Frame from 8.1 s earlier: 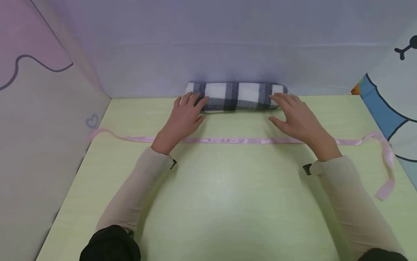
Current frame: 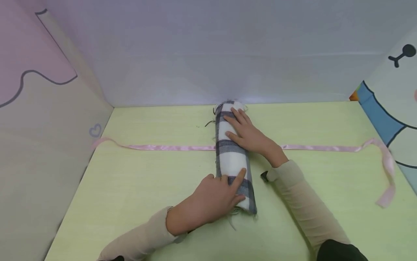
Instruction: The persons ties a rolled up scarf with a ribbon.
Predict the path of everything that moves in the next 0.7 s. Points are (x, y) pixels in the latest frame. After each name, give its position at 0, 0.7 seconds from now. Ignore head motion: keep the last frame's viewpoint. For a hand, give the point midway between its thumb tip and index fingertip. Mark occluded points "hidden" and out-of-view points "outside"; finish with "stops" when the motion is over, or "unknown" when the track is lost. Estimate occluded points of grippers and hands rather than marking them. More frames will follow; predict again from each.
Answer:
left hand: (243, 185) (210, 151)

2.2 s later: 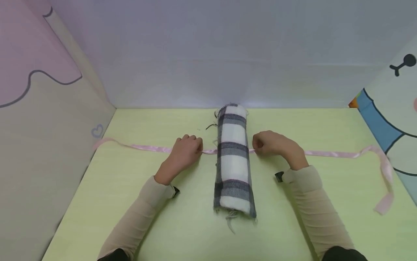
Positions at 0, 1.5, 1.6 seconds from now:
left hand: (200, 152) (203, 144) (204, 143)
right hand: (256, 150) (264, 146) (262, 145)

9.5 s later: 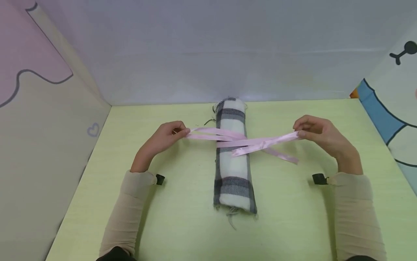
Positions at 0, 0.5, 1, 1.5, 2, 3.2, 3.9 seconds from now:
left hand: (186, 134) (180, 132) (170, 130) (163, 132) (156, 132) (145, 135) (200, 135)
right hand: (296, 133) (303, 131) (311, 129) (307, 131) (306, 134) (299, 134) (265, 139)

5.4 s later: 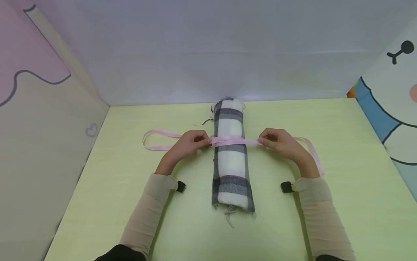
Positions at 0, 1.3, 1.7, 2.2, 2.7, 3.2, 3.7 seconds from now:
left hand: (210, 143) (207, 138) (201, 136) (202, 148) (200, 150) (198, 140) (191, 138)
right hand: (257, 142) (254, 142) (256, 140) (265, 146) (263, 152) (257, 145) (260, 135)

